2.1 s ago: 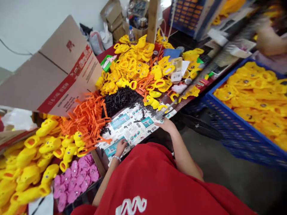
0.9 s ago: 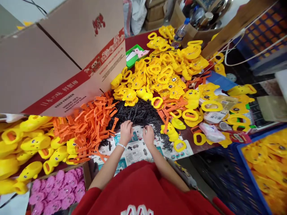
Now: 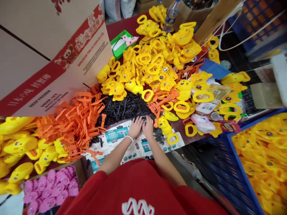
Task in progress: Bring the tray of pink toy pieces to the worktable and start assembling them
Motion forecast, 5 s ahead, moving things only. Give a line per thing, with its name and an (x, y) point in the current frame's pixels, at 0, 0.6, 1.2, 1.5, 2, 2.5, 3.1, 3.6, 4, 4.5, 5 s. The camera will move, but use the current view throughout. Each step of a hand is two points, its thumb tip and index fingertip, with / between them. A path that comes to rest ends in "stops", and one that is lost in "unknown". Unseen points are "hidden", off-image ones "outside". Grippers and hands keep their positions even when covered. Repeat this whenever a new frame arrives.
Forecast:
left hand: (140, 127)/(143, 121) (134, 141)/(134, 133) (96, 174)/(96, 168) (75, 194)/(70, 193) (82, 187)/(77, 186) (78, 189)/(75, 188) (81, 191)/(74, 186) (80, 190)/(69, 183) (81, 189)/(76, 186) (84, 195)/(84, 193) (86, 191)/(86, 191)
right hand: (145, 122)/(146, 116) (140, 131)/(138, 125) (143, 156)/(141, 152) (137, 156)/(136, 153) (136, 165)/(136, 161) (137, 163)/(137, 158) (138, 161)/(138, 157) (138, 161)/(138, 157) (125, 173)/(125, 170) (83, 184)/(82, 176) (84, 187)/(83, 171)

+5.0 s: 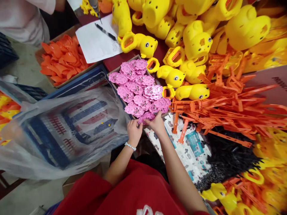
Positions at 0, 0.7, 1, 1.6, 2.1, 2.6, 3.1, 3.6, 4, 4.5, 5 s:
stack of pink toy pieces: (145, 118) (146, 117) (145, 117) (150, 118) (169, 134) (194, 164) (184, 157) (183, 157) (186, 149) (190, 157) (169, 147)
left hand: (140, 122)/(140, 122) (140, 124)/(139, 124) (139, 125)/(138, 125) (139, 123)/(136, 118) (165, 139)/(158, 121) (185, 163)/(196, 158) (175, 155)/(183, 150) (178, 157)/(182, 152) (187, 154)/(181, 144) (192, 161)/(181, 150) (171, 151)/(162, 144)
right hand: (144, 119)/(155, 111) (144, 119)/(151, 113) (144, 121)/(149, 114) (150, 120)/(153, 114) (174, 140)/(171, 127) (195, 173)/(199, 158) (192, 161)/(191, 153) (204, 170)/(196, 160) (190, 171)/(186, 167) (200, 164)/(198, 159) (172, 149)/(174, 142)

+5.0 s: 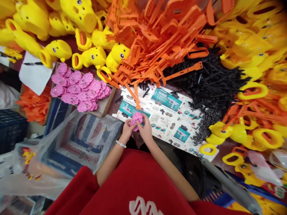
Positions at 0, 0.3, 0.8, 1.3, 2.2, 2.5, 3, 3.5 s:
stack of pink toy pieces: (137, 120) (126, 110) (125, 108) (126, 107) (120, 108) (124, 109) (123, 109) (126, 107)
small stack of pink toy pieces: hidden hidden hidden hidden (126, 106) (127, 107) (127, 107) (130, 119)
left hand: (138, 123)/(133, 121) (127, 113)/(124, 111) (125, 111)/(121, 104) (129, 112)/(120, 102) (125, 112)/(117, 102) (129, 113)/(120, 105) (129, 114)/(119, 105) (134, 124)/(128, 112)
right hand: (138, 121)/(140, 113) (127, 110)/(129, 103) (125, 108)/(127, 101) (131, 116)/(134, 111) (129, 113)/(130, 107) (129, 114)/(128, 105) (131, 115)/(132, 106) (148, 133)/(148, 128)

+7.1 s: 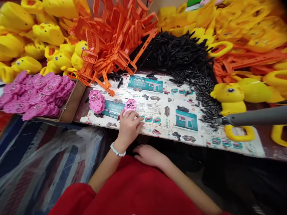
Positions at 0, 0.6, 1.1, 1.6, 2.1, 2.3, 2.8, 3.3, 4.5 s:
left hand: (142, 121)/(143, 119) (150, 120)/(149, 121) (152, 127)/(151, 128) (150, 123)/(147, 123) (149, 127)/(146, 127) (148, 128)/(145, 127) (150, 130)/(147, 127) (146, 127)/(148, 123) (128, 124)/(128, 122)

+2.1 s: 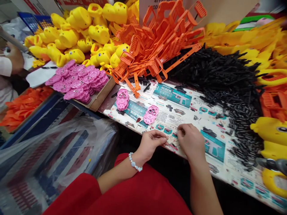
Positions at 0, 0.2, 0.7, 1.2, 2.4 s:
left hand: (170, 139)/(165, 137) (169, 140)/(164, 138) (171, 142)/(167, 139) (166, 138)/(168, 135) (146, 128)/(148, 126)
right hand: (180, 130)/(177, 131) (181, 132)/(178, 133) (182, 133)/(180, 134) (171, 139)/(176, 144) (156, 120)/(159, 112)

